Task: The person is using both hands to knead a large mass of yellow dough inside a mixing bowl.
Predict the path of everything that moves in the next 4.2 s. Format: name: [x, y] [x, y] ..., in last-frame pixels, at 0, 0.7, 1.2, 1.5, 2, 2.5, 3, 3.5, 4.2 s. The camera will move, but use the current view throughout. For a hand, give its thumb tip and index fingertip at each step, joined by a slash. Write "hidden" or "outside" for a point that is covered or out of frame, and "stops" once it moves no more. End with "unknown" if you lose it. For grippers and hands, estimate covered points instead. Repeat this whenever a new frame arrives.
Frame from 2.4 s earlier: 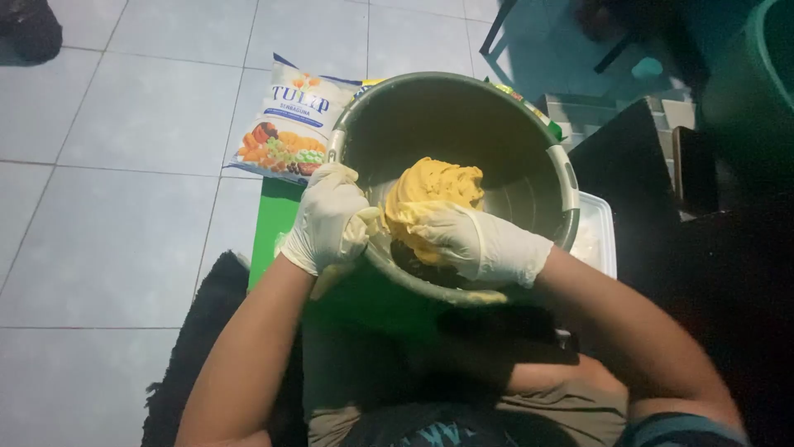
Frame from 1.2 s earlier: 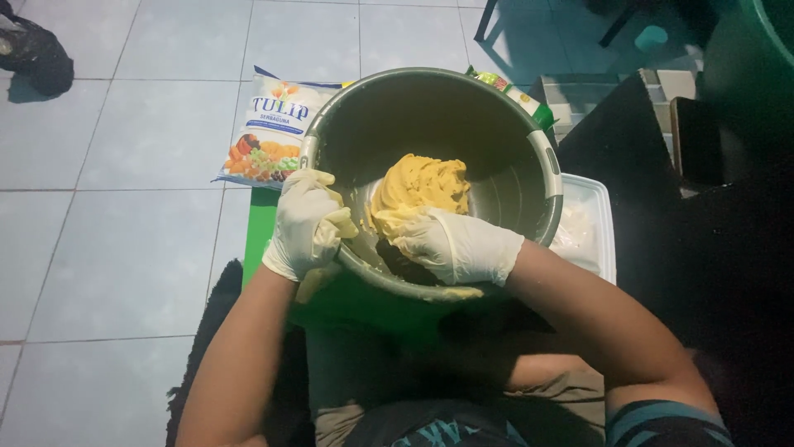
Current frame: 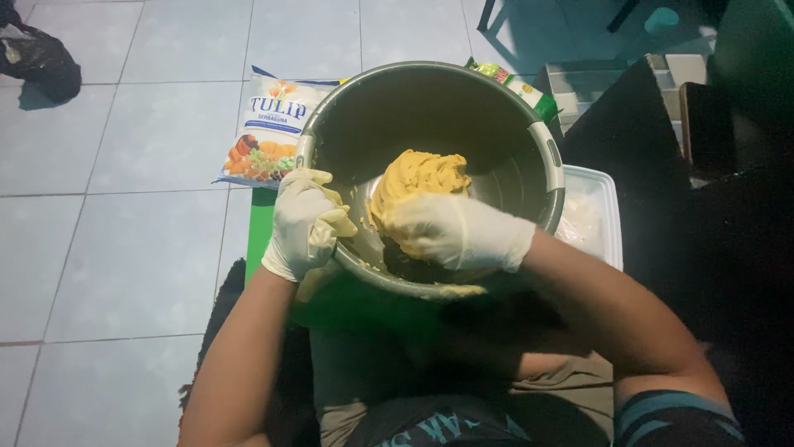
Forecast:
yellow dough: [419, 199] [418, 206] [401, 197] [410, 209] [418, 221] [382, 208] [402, 216] [422, 229] [405, 212]
large grey-green mixing bowl: [431, 179] [415, 177] [416, 173] [412, 174] [405, 176] [405, 176] [412, 178] [411, 177] [418, 177]
left hand: [354, 227]/[345, 228] [333, 215]/[339, 223] [336, 220]/[338, 228] [337, 217]/[336, 224] [337, 213]/[333, 219] [338, 213]/[330, 219] [346, 213]/[335, 217] [352, 222]/[339, 224] [336, 214]/[338, 219]
right hand: [406, 236]/[381, 229] [421, 172]/[427, 178] [392, 247]/[392, 181] [430, 150]/[423, 146] [392, 171]/[380, 178] [375, 242]/[358, 234] [406, 190]/[397, 179] [358, 202]/[371, 207] [413, 222]/[414, 213]

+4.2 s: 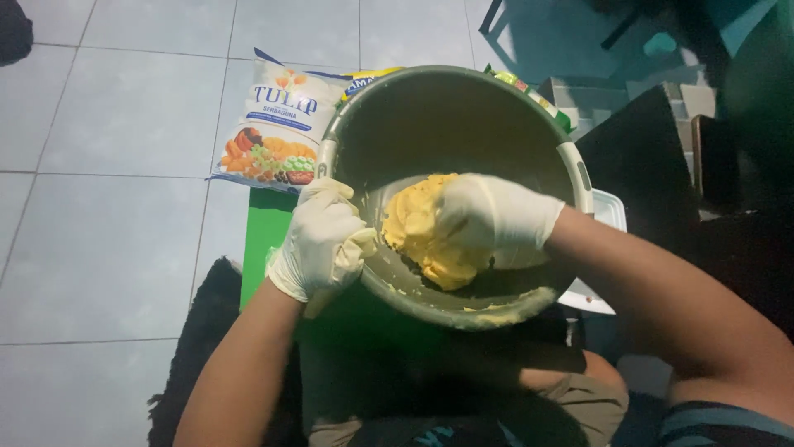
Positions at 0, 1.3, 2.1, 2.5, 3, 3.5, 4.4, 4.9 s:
yellow dough: [434, 231] [474, 222] [463, 216] [453, 221] [470, 208] [448, 195] [465, 211] [447, 193]
large grey-green mixing bowl: [454, 196] [487, 198] [480, 193] [476, 196] [488, 200] [488, 199] [487, 200] [482, 203]
left hand: [364, 231]/[361, 234] [490, 254]/[503, 253] [493, 237]/[472, 236] [452, 207]/[461, 203] [480, 236]/[480, 227] [500, 243]/[490, 241] [482, 199]/[478, 185] [486, 240]/[473, 234]
right hand: [444, 243]/[442, 232] [539, 239]/[537, 229] [533, 252]/[525, 244] [520, 247]/[524, 239] [533, 240]/[533, 237] [524, 244]/[531, 248] [531, 240]/[531, 240] [529, 251]/[530, 238]

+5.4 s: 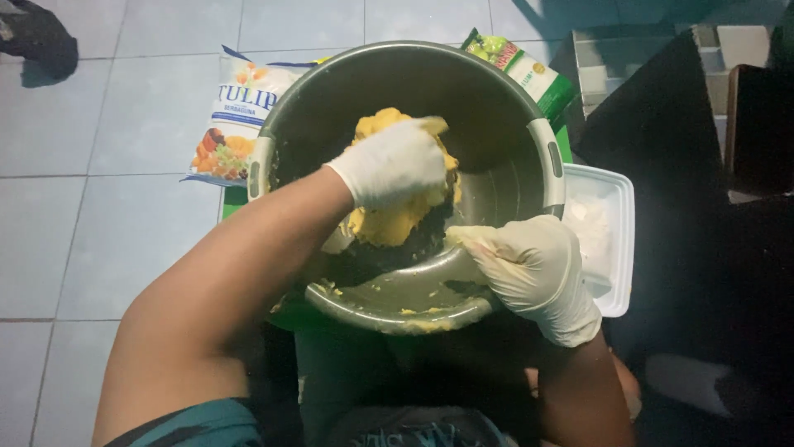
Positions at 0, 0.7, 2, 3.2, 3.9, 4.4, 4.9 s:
large grey-green mixing bowl: [406, 186] [421, 197] [411, 191] [397, 189] [382, 195] [384, 193] [393, 196]
left hand: [381, 176]/[380, 176] [429, 202]/[412, 197] [423, 175]/[412, 169] [326, 183]/[348, 159] [350, 233]/[350, 179] [336, 210]/[361, 163] [352, 194]/[352, 162]
right hand: [465, 243]/[477, 246] [474, 247]/[477, 240] [464, 239]/[471, 238] [545, 226]/[527, 207] [586, 200]/[597, 198] [542, 215]/[541, 217] [609, 195]/[597, 181]

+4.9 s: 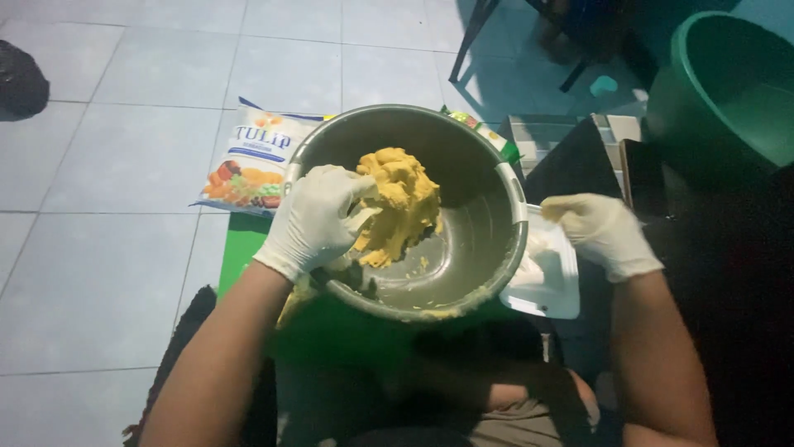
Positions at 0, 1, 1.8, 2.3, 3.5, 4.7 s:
yellow dough: [395, 204] [384, 200] [396, 206] [379, 210] [393, 228] [398, 234]
large grey-green mixing bowl: [406, 212] [389, 211] [382, 210] [390, 210] [398, 212] [399, 210]
left hand: [372, 211]/[375, 184] [343, 194]/[350, 166] [324, 190]/[346, 167] [333, 185]/[337, 182] [340, 185]/[341, 186] [337, 187]/[344, 187]
right hand: [558, 220]/[548, 211] [366, 238]/[356, 222] [381, 154]/[385, 145] [340, 239]/[344, 221] [333, 212]/[342, 210] [347, 203]/[358, 200]

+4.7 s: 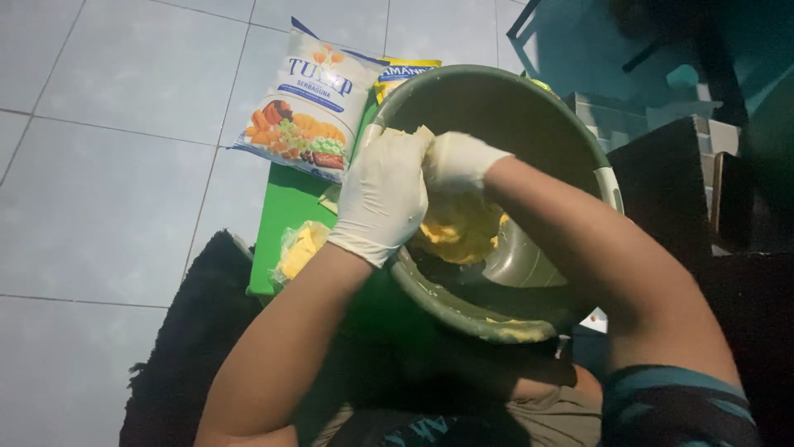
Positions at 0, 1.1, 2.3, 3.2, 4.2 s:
yellow dough: [457, 216] [461, 217] [461, 217] [456, 230] [457, 236]
right hand: [410, 174]/[420, 171] [485, 187]/[483, 174] [431, 271]/[414, 265] [450, 180]/[438, 171] [482, 187]/[464, 178]

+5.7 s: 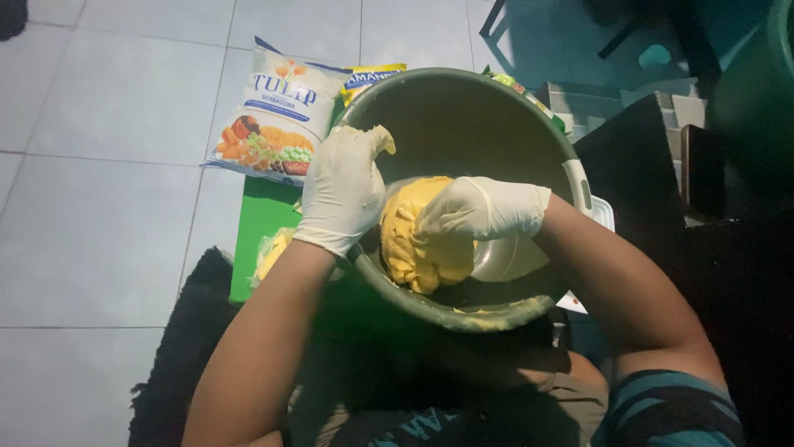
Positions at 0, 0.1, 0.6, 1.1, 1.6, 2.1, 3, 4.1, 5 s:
large grey-green mixing bowl: [459, 199] [457, 200] [462, 199] [466, 198] [483, 202] stops
left hand: [372, 164]/[388, 153] [378, 168]/[387, 153] [386, 173]/[411, 144] [382, 167]/[406, 141] [410, 177]/[430, 128] [213, 277]/[242, 288] [319, 305]/[322, 271] [302, 390]/[297, 305] [488, 229]/[493, 159]
right hand: [428, 231]/[420, 235] [433, 225]/[424, 227] [478, 284]/[468, 236] [456, 270]/[432, 242] [510, 258]/[498, 218] [515, 239]/[504, 215] [505, 254]/[501, 220] [505, 266]/[512, 239] [490, 237]/[503, 250]

